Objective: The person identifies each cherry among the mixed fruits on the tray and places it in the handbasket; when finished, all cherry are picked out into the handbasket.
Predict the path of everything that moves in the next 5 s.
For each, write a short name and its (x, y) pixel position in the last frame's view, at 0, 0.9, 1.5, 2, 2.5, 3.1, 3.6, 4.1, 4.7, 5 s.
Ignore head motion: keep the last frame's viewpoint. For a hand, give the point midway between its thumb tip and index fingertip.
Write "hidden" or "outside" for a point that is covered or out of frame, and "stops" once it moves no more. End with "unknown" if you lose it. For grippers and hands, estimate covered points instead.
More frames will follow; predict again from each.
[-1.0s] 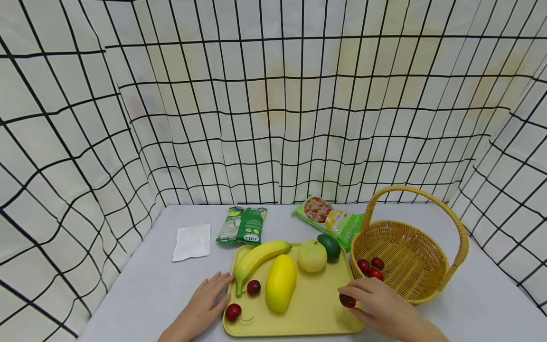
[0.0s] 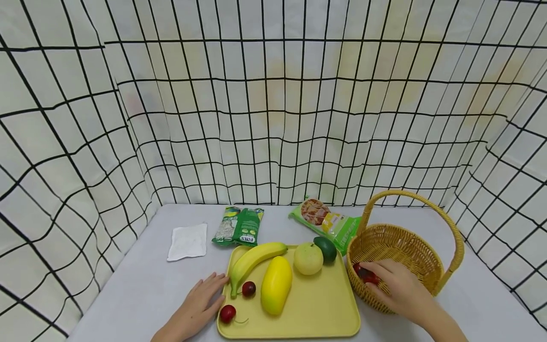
dark red cherry: (366, 274) (385, 273) (384, 271) (383, 273) (382, 273) (383, 273) (384, 274) hidden hidden hidden
right hand: (350, 276) (368, 272) (368, 271) (366, 272) (365, 272) (365, 272) (366, 270) (365, 266) (351, 267) (344, 270)

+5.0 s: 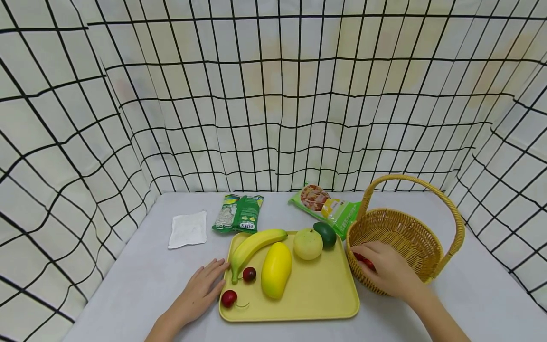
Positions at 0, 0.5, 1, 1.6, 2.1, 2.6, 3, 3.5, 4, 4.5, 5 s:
right hand: (342, 256) (332, 258) (314, 264) (289, 270) (270, 269) (252, 269) (243, 272) (238, 280) (237, 283) (237, 284) (238, 277)

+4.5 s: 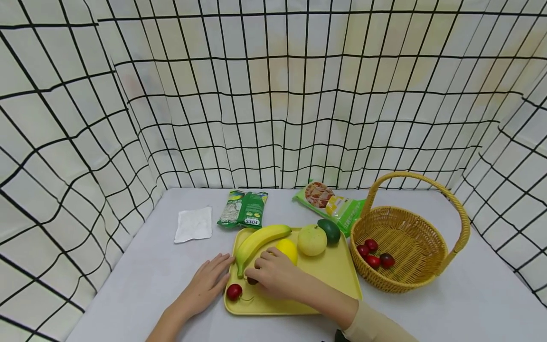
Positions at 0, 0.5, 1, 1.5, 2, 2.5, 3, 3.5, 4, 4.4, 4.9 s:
dark red cherry: (253, 278) (254, 272) (262, 263) (269, 254) (284, 243) (303, 236) (323, 235) (340, 234) (355, 234) (368, 236) (380, 236)
right hand: (241, 278) (243, 272) (252, 264) (258, 256) (272, 245) (291, 237) (311, 234) (327, 235) (343, 236) (354, 236) (367, 235)

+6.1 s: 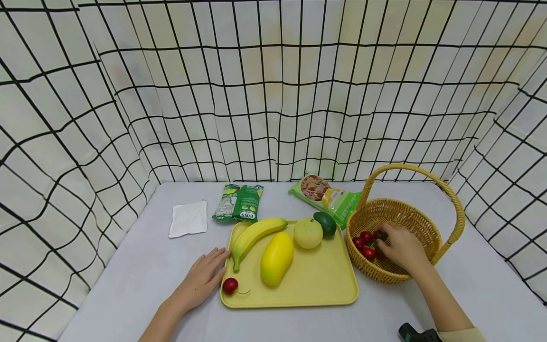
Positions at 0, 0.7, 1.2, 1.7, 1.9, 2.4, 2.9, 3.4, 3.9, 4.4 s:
right hand: (367, 234) (365, 235) (364, 236) (365, 235) (366, 233) (365, 230) (349, 233) (327, 241) (312, 249) (297, 256)

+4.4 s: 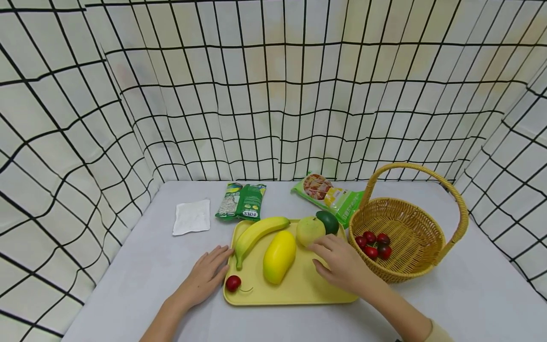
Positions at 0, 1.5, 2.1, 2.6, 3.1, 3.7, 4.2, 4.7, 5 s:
red cherry with stem: (233, 283) (233, 283) (233, 283) (232, 283) (236, 279) (240, 273) (242, 272) stops
right hand: (300, 254) (252, 285) (232, 298) (226, 297) (225, 289) (231, 279) (230, 280) (229, 275) (230, 275)

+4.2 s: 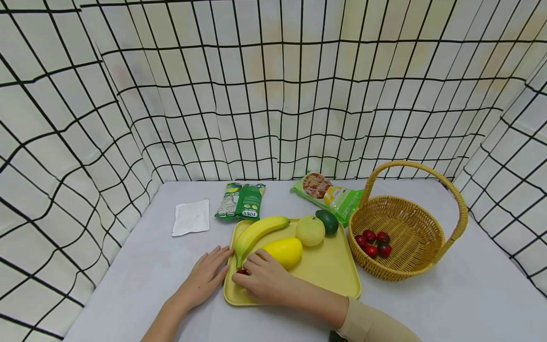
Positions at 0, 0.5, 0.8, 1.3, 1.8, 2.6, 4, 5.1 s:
red cherry with stem: (242, 273) (244, 271) (244, 270) (246, 271) (248, 272) (269, 256) (322, 241) (369, 234)
right hand: (230, 280) (229, 275) (230, 276) (230, 278) (238, 271) (259, 258) (310, 242) (356, 234)

